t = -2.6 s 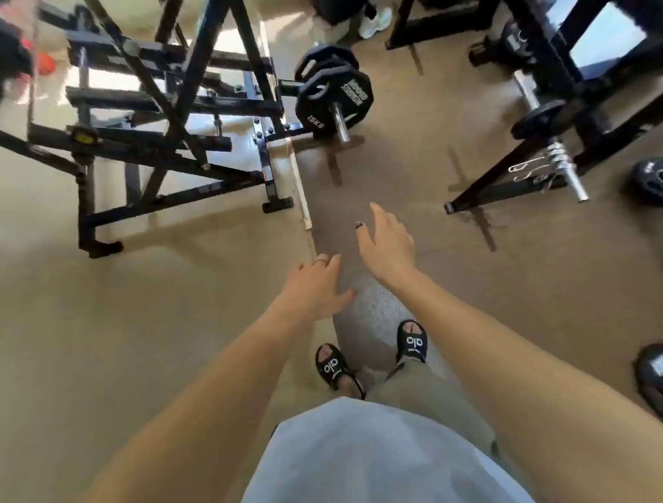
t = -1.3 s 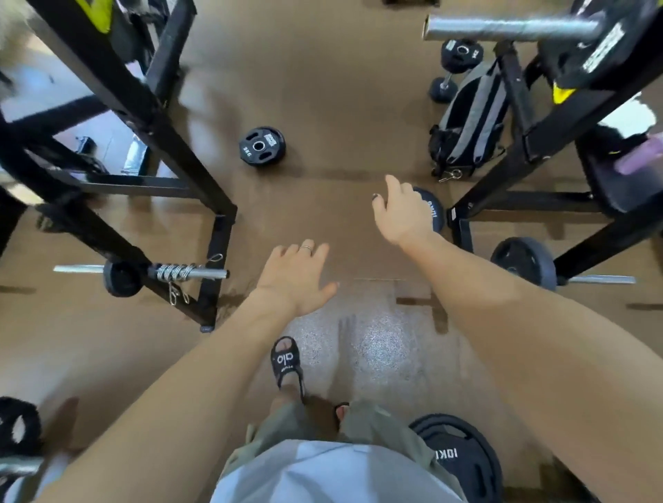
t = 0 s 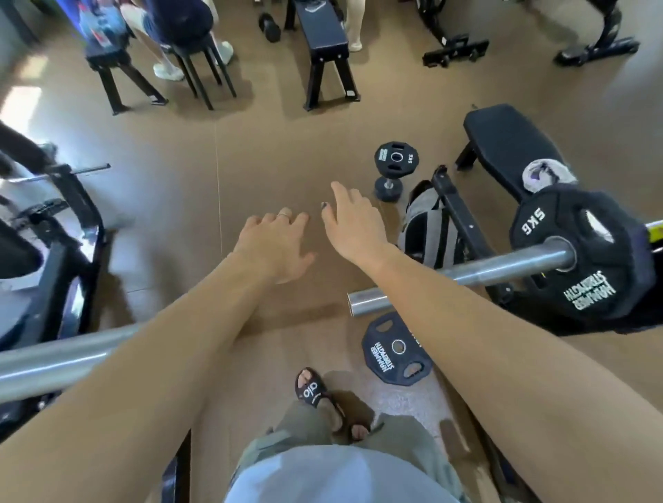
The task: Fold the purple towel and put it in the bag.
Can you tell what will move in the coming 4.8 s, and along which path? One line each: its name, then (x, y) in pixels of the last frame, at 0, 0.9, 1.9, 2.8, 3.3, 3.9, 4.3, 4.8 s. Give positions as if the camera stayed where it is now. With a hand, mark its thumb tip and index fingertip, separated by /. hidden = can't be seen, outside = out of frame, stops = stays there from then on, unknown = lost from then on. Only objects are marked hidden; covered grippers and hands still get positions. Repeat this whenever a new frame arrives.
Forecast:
purple towel: hidden hidden hidden (563, 203) (563, 203) (563, 203) (563, 203) (559, 188)
light grey towel: (547, 174) (547, 174) (547, 174) (547, 174) (547, 174) (547, 174) (546, 173) (529, 144)
left hand: (316, 251)/(304, 215) (236, 193)/(225, 172) (313, 92)/(307, 76) (429, 3)/outside (515, 36)/(532, 31) (543, 107)/(558, 107) (523, 153)/(542, 152) (525, 136)/(533, 134)
right hand: (328, 204)/(336, 184) (248, 150)/(256, 143) (326, 62)/(334, 61) outside/(484, 7) (549, 56)/(555, 67) (557, 134)/(565, 144) (548, 167)/(547, 177) (527, 139)/(529, 141)

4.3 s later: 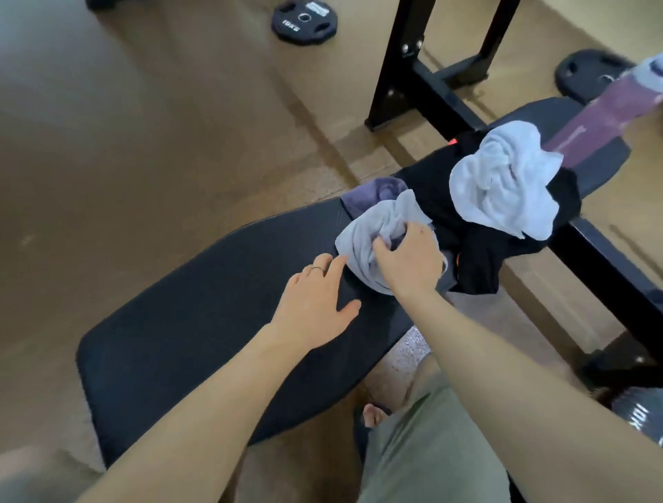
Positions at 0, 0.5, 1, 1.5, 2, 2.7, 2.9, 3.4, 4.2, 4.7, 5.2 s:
purple towel: (375, 195) (367, 212) (335, 246) (316, 257) (294, 258) (244, 225) (204, 198) (225, 322) (234, 282) (274, 269) (253, 347)
light grey towel: (381, 239) (330, 294) (252, 393) (213, 398) (258, 418) (231, 425) (225, 421) (304, 358) outside stops
left hand: (360, 298)/(343, 250) (309, 300)/(293, 278) (202, 351)/(190, 367) (171, 324)/(166, 332) (253, 363)/(215, 301) (140, 266)/(173, 258) (55, 248)/(116, 225) (186, 373)/(182, 364) (148, 324)/(150, 337) (121, 344)/(129, 346) (187, 349)/(183, 361)
right hand: (379, 237)/(401, 239) (322, 295)/(329, 288) (280, 350)/(284, 365) (288, 316)/(289, 333) (312, 309)/(318, 326) (253, 391)/(277, 324) (296, 343)/(296, 314) (367, 291)/(396, 264) (257, 317)/(271, 329) (339, 289)/(329, 278) (187, 428)/(205, 422)

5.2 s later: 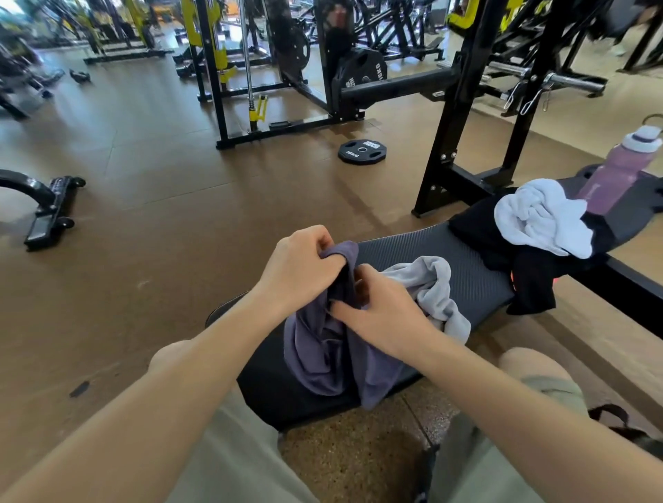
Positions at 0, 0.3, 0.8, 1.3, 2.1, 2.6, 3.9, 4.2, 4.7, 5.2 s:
purple towel: (334, 342) (347, 325) (353, 338) (363, 341) (352, 338) (363, 286) (329, 342) (331, 342) (342, 340) (338, 339)
left hand: (334, 251)/(331, 258) (314, 260)/(312, 261) (334, 263)/(330, 263) (340, 282)/(360, 281) (343, 282)/(345, 278) (309, 297)/(302, 295) (304, 293)/(277, 299) (322, 281)/(307, 282) (326, 272)/(317, 256) (327, 277)/(318, 272)
right hand: (330, 302)/(346, 293) (383, 265)/(380, 277) (392, 259)/(372, 251) (383, 248)/(373, 253) (379, 228)/(368, 230) (452, 179)/(437, 183) (352, 298)/(355, 314) (337, 317)/(336, 305) (336, 281)/(343, 268) (353, 269)/(330, 250)

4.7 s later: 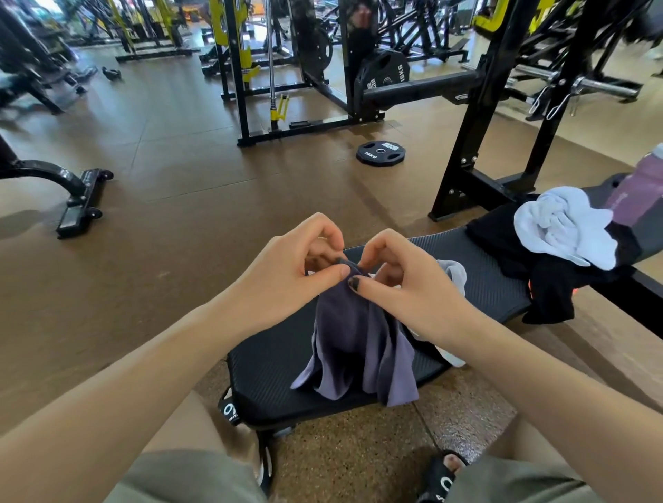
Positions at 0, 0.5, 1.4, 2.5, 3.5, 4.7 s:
purple towel: (357, 337) (354, 335) (369, 311) (319, 285) (293, 283) (320, 327)
left hand: (344, 271)/(337, 255) (345, 275)/(337, 270) (306, 314)/(291, 319) (218, 238)/(217, 237) (184, 234)/(186, 238) (264, 401)/(265, 395)
right hand: (353, 279)/(361, 268) (370, 269)/(349, 249) (410, 210)/(391, 209) (427, 205)/(416, 203) (395, 206)/(377, 208) (419, 367)/(407, 367)

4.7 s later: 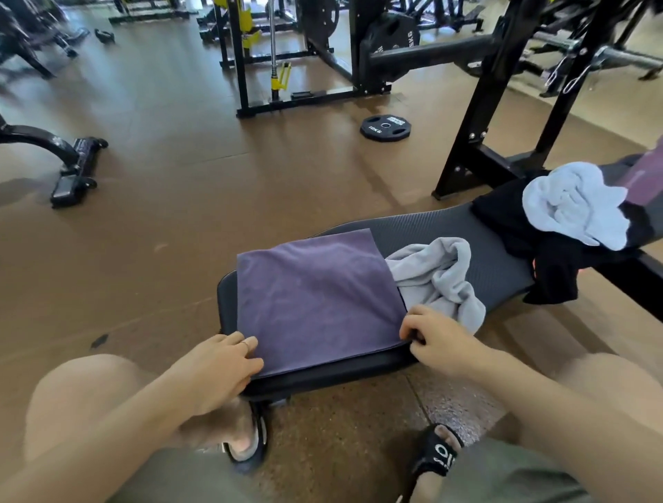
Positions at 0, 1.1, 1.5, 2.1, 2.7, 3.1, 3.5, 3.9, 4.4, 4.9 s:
purple towel: (316, 301) (332, 294) (332, 294) (325, 312) (324, 314) (319, 300) (319, 300) (319, 300) (320, 308) (328, 299)
light grey towel: (440, 278) (497, 240) (483, 246) stops
left hand: (257, 373)/(259, 367) (335, 363)/(330, 359) (336, 300)/(331, 276) (261, 249)/(256, 236) (235, 259)/(241, 256) (325, 326)/(323, 288) (342, 359)/(343, 313) (391, 372)/(386, 345) (412, 366)/(414, 348) (406, 349)/(406, 352)
right hand: (416, 343)/(403, 343) (465, 258)/(479, 236) (395, 306)/(388, 282) (358, 262)/(356, 236) (352, 262)/(348, 241) (353, 295)/(348, 270) (377, 324)/(371, 292) (395, 289)/(392, 269) (376, 225)/(379, 228) (388, 221)/(388, 223)

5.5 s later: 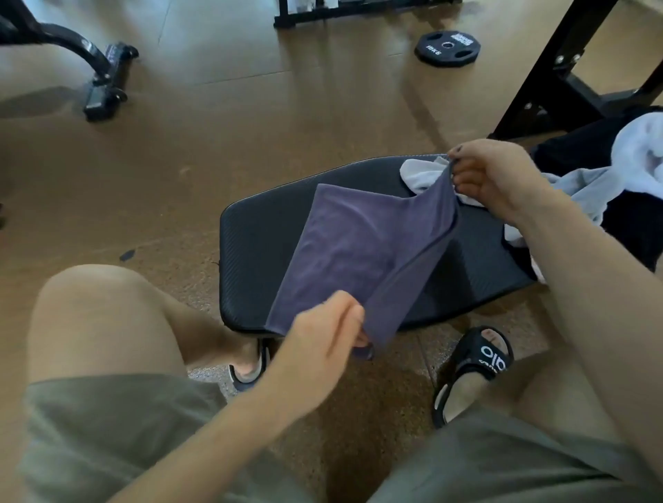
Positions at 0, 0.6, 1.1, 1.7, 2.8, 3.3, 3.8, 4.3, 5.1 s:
purple towel: (368, 259) (339, 270) (336, 271) (334, 273) (332, 267) stops
left hand: (360, 305)/(360, 328) (259, 323)/(268, 344) (270, 317)/(262, 343) (265, 327)/(258, 346) (296, 257)/(283, 263) (296, 259)/(285, 267) (295, 269)/(291, 279) (297, 266)/(286, 274) (289, 262)/(281, 266)
right hand: (453, 157)/(449, 158) (337, 178)/(343, 183) (334, 187)/(325, 184) (333, 185)/(332, 187) (340, 278)/(343, 243) (344, 306)/(345, 266) (336, 320)/(335, 273) (336, 341)/(332, 283) (351, 365)/(324, 302)

